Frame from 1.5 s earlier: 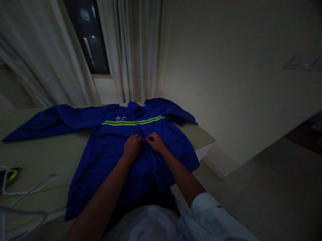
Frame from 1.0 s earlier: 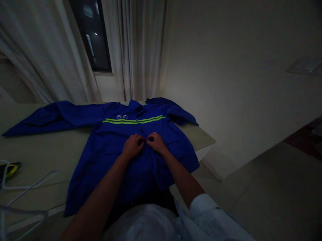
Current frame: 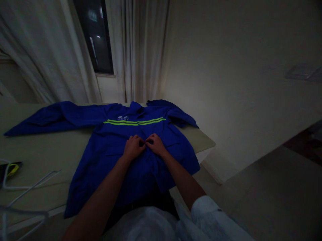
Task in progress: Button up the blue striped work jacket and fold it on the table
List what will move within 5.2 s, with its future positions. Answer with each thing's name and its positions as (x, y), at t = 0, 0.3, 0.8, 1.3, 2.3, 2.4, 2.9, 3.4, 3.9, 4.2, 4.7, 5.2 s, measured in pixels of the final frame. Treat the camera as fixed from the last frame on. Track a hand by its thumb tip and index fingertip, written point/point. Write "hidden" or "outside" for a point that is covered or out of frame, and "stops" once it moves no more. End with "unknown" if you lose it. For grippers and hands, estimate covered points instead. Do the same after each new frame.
blue work jacket with neon stripes: (138, 149) (138, 149) (138, 148) (138, 147) (137, 149) (137, 149) (137, 149) (138, 148) (139, 148) (140, 148) (139, 143) (135, 141)
left hand: (144, 144)/(143, 144) (144, 144)/(142, 142) (145, 141)/(142, 139) (143, 140)/(143, 139) (142, 138)/(143, 140) (142, 139)/(142, 140) (143, 140)/(143, 142) (143, 140)/(143, 139) (143, 141)/(140, 138) (138, 129)/(136, 127) (137, 130)/(137, 126) (138, 129)/(138, 125)
right hand: (146, 143)/(145, 142) (145, 143)/(144, 142) (145, 138)/(144, 138) (145, 137)/(143, 137) (144, 138)/(143, 139) (144, 138)/(143, 140) (145, 138)/(146, 138) (145, 135)/(146, 137) (146, 128)/(143, 124) (142, 128)/(140, 126) (148, 112)/(145, 107) (140, 110)/(142, 106)

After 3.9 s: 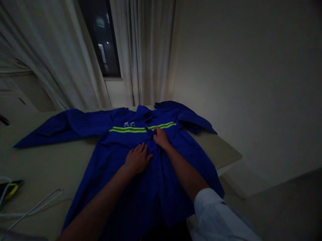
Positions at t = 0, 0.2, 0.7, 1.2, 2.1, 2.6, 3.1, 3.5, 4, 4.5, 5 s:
blue work jacket with neon stripes: (146, 159) (148, 159) (147, 151) (142, 149) (147, 154) (149, 154) (148, 154) (147, 155) (146, 150) (146, 152) (147, 154)
left hand: (151, 152)/(148, 147) (145, 137)/(144, 135) (145, 138)/(144, 132) (145, 137)/(145, 131) (144, 136)/(143, 133) (142, 135)/(142, 130) (140, 133)/(140, 129) (138, 131)/(136, 129) (126, 119)/(117, 118) (121, 126)/(110, 126) (120, 124)/(112, 125)
right hand: (154, 134)/(151, 130) (150, 135)/(147, 133) (156, 116)/(152, 110) (147, 113)/(149, 109) (149, 126)/(147, 122) (193, 113)/(194, 116) (185, 110)/(185, 105) (164, 130)/(161, 125) (178, 121)/(178, 114) (198, 122)/(198, 114) (208, 124)/(208, 119)

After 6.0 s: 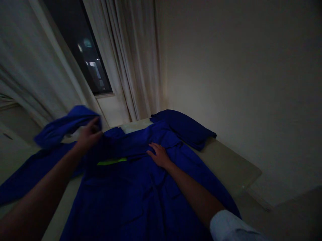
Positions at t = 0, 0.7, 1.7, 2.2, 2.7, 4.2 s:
blue work jacket with neon stripes: (146, 179) (148, 180) (148, 240) (136, 168) (132, 204) (178, 125)
left hand: (104, 133)/(102, 126) (121, 181)/(118, 187) unknown

